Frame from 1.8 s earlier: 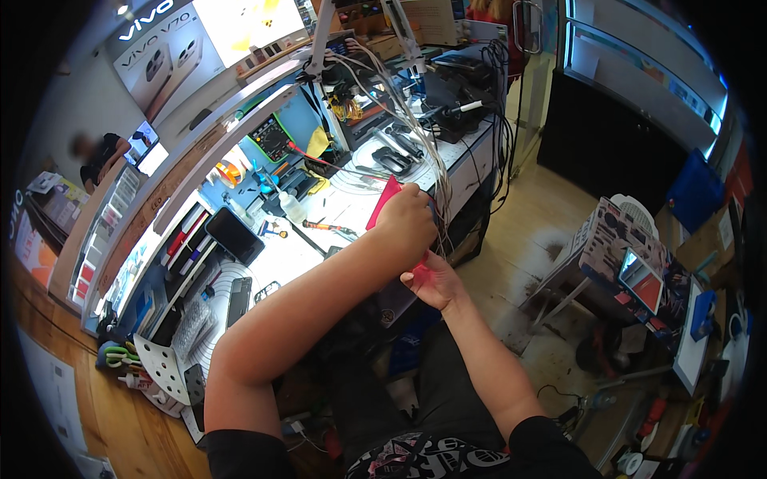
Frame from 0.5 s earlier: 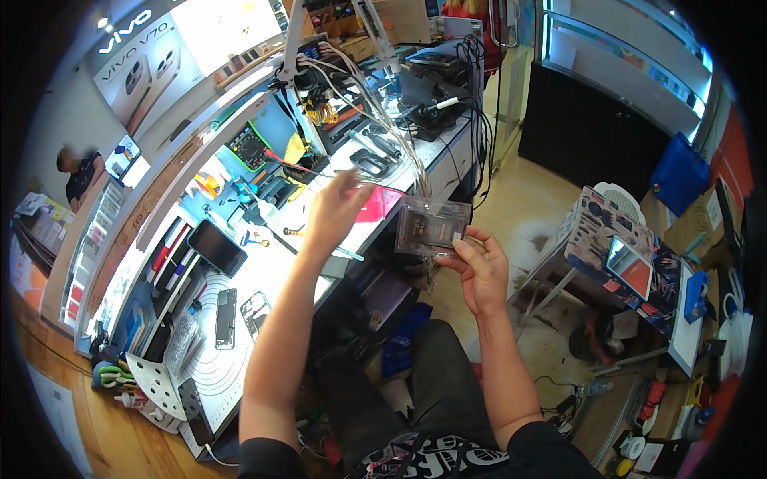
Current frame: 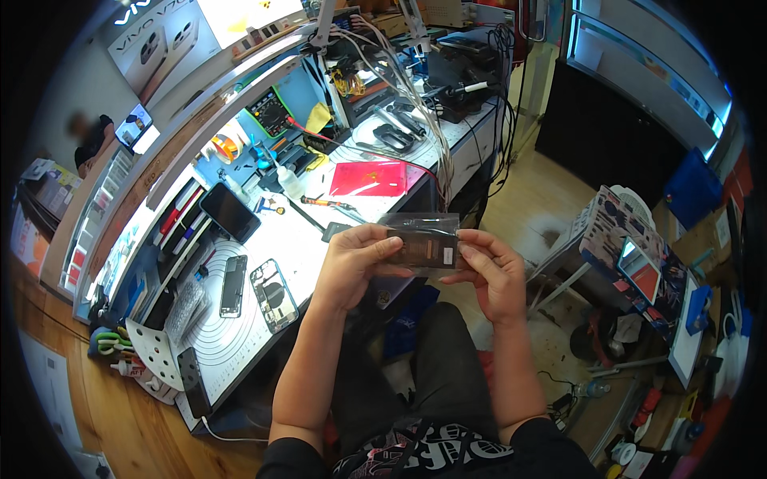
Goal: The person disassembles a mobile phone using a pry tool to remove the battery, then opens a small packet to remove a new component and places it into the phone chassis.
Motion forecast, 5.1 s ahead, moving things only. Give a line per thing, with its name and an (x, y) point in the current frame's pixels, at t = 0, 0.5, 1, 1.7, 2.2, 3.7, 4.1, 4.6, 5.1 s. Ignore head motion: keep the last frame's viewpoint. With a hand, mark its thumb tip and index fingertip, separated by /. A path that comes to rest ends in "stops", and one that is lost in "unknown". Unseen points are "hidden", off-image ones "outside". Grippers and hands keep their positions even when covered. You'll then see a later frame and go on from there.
clear plastic sleeve: (421, 243) (417, 254) (420, 254) (421, 254) (419, 249) (416, 288) (423, 288) (422, 278) (427, 283)
black battery with orange print and stickers: (422, 249) (420, 260) (421, 259) (422, 258) (417, 256) (416, 289) (420, 289) (420, 280) (423, 283)
left hand: (395, 237)/(400, 239) (395, 245)/(398, 246) (393, 240)/(402, 244) (393, 237)/(404, 241) (415, 272)/(415, 246) (391, 262)/(412, 269) (391, 259)/(411, 269) (410, 285)/(418, 261) (402, 285)/(411, 262)
right hand: (471, 249)/(459, 233) (469, 259)/(449, 248) (464, 255)/(451, 254) (453, 262)/(435, 247) (441, 263)/(451, 247) (437, 292)/(441, 282) (444, 286)/(445, 278) (454, 276)/(459, 261) (441, 292)/(442, 283)

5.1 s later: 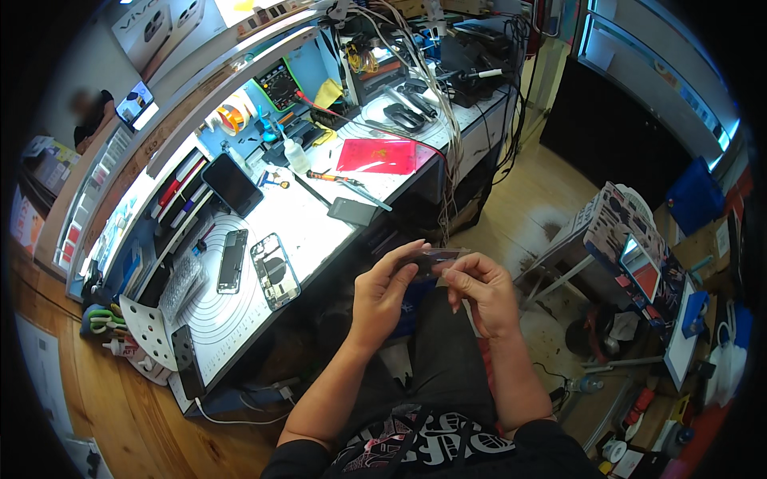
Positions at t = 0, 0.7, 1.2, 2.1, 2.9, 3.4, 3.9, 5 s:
clear plastic sleeve: (436, 262) (430, 260) (428, 258) (430, 262) (361, 163) stops
black battery with orange print and stickers: (431, 262) (424, 259) (424, 261) (451, 264) (457, 248) (389, 278) (381, 322) (333, 322)
left hand: (411, 263)/(421, 240) (404, 258)/(418, 247) (407, 258)/(416, 246) (398, 248)/(413, 242) (337, 148)/(330, 144) (386, 292)/(396, 268) (371, 327)/(368, 282) (350, 326)/(329, 293)
right hand: (449, 272)/(450, 264) (448, 271)/(431, 267) (442, 271)/(429, 264) (472, 263)/(469, 254) (497, 254)/(467, 240) (417, 323)/(415, 297) (407, 318)/(400, 301) (361, 319)/(361, 320)

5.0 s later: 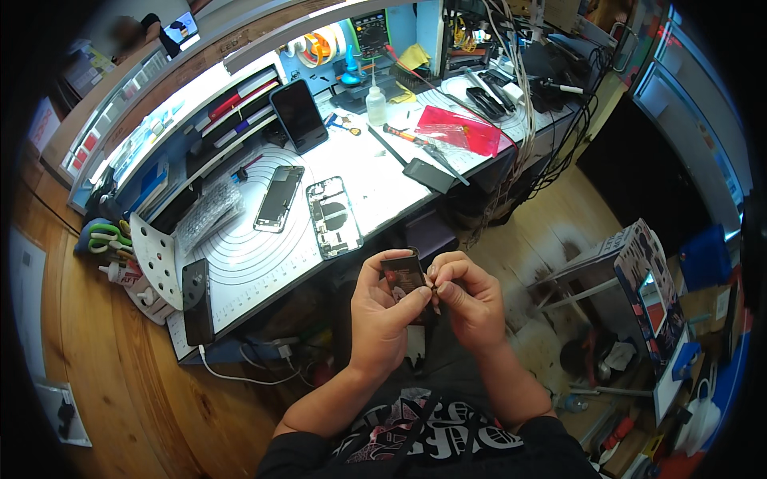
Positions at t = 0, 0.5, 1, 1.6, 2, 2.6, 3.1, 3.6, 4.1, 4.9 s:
black battery with orange print and stickers: (406, 283) (364, 266) (289, 236) (257, 268) (256, 265) (301, 238) (372, 212) (382, 210) (379, 211) (338, 247)
plain black battery: (429, 176) (429, 176) (429, 176) (429, 176) (429, 176) (429, 176) (432, 180) (415, 194) (411, 196) (430, 176)
open phone chassis: (333, 217) (333, 217) (333, 217) (327, 216) (317, 206) (329, 198) (321, 199) stops
left hand: (427, 290)/(404, 251) (380, 269)/(357, 239) (277, 239)/(267, 220) (264, 292)/(234, 247) (264, 286)/(226, 249) (290, 251)/(281, 221) (363, 219)/(348, 185) (374, 216)/(362, 178) (371, 219)/(358, 180) (338, 261)/(307, 229)
right hand: (439, 285)/(438, 285) (408, 257)/(405, 262) (398, 173)/(394, 167) (339, 229)/(312, 233) (364, 211)/(330, 193) (356, 230)/(355, 191) (438, 187)/(453, 178) (432, 205)/(433, 200) (429, 205)/(431, 199) (371, 254)/(375, 230)

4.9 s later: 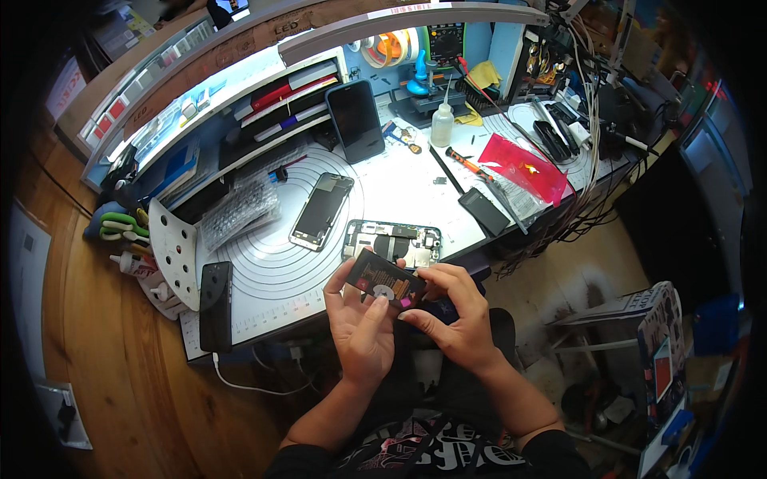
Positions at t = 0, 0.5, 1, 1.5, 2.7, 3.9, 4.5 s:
black battery with orange print and stickers: (386, 283) (407, 307) (413, 318) (387, 301) (487, 286) (515, 318) (393, 251)
left hand: (384, 300)/(354, 257) (405, 324)/(381, 274) (406, 331)/(389, 285) (393, 321)/(350, 278) (213, 146)/(181, 87) (424, 362)/(464, 366) (366, 269)/(374, 243)
right hand: (420, 296)/(429, 271) (440, 291)/(431, 290) (433, 303)/(434, 299) (405, 332)/(414, 284) (488, 315)/(501, 278) (515, 345)/(524, 312) (408, 276)/(409, 241)

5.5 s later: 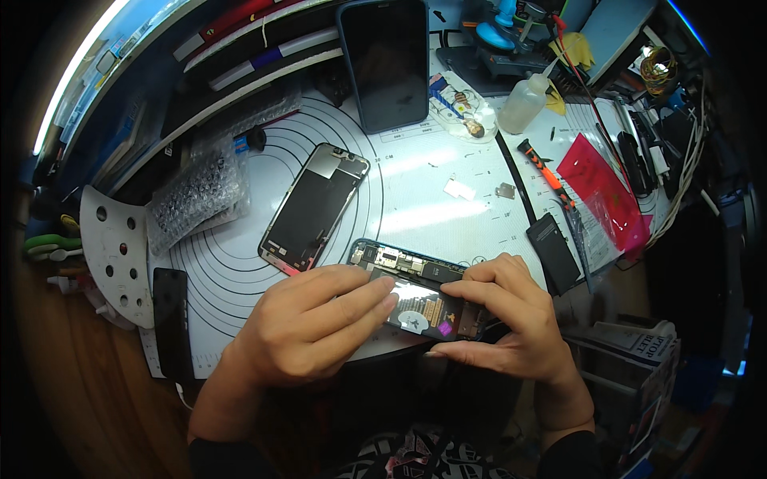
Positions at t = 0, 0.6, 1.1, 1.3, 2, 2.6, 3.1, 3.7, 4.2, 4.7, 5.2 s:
black battery with orange print and stickers: (422, 309) (421, 326) (448, 449) (442, 457) outside outside (443, 470) (440, 464) (448, 438) (460, 440) (444, 427)
left hand: (372, 318)/(386, 297) (390, 348)/(414, 297) (408, 444)/(433, 444) (411, 454)/(432, 463) outside outside (415, 466)/(438, 472) (408, 461)/(422, 461) (417, 445)/(435, 437) (431, 443)/(447, 433) (416, 431)/(421, 417)
right hand: (440, 354)/(450, 289) (441, 356)/(464, 309) (462, 436)/(447, 396) (451, 436)/(439, 417) (489, 454)/(483, 445) outside/(485, 476) (477, 450)/(469, 441) (457, 459)/(461, 444) (457, 440)/(465, 412) (466, 439)/(479, 412) (453, 423)/(469, 410)

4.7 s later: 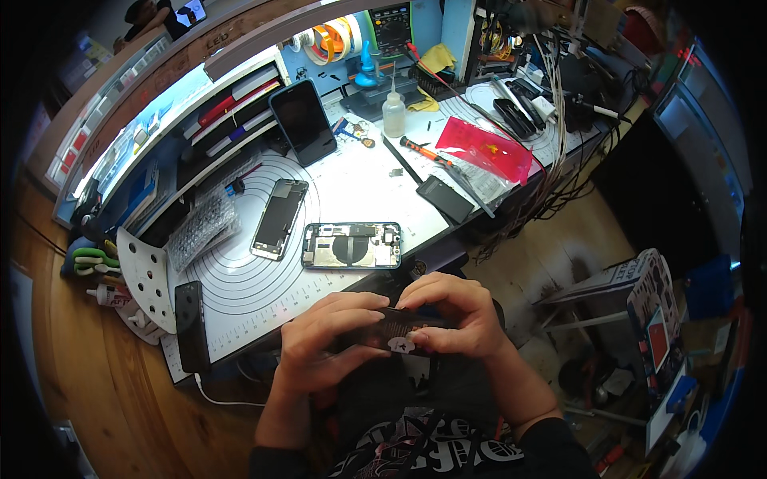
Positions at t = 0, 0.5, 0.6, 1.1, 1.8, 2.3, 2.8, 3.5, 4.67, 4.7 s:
black battery with orange print and stickers: (403, 334) (393, 333) (392, 332) (374, 306) (354, 287) (359, 269) (343, 270) (351, 254) stops
left hand: (386, 349)/(378, 314) (377, 348)/(364, 316) (374, 347)/(361, 315) (360, 330)/(361, 301) (339, 304)/(338, 281) (345, 276)/(349, 260) (330, 283)/(335, 264) (341, 275)/(349, 251) (339, 283)/(346, 249) (339, 283)/(346, 249)
right hand: (413, 339)/(407, 305) (402, 332)/(401, 307) (401, 331)/(400, 306) (388, 335)/(388, 298) (371, 316)/(367, 287) (361, 281)/(361, 261) (376, 263)/(366, 238) (379, 241)/(360, 232) (375, 250)/(355, 234) (377, 249)/(356, 233)

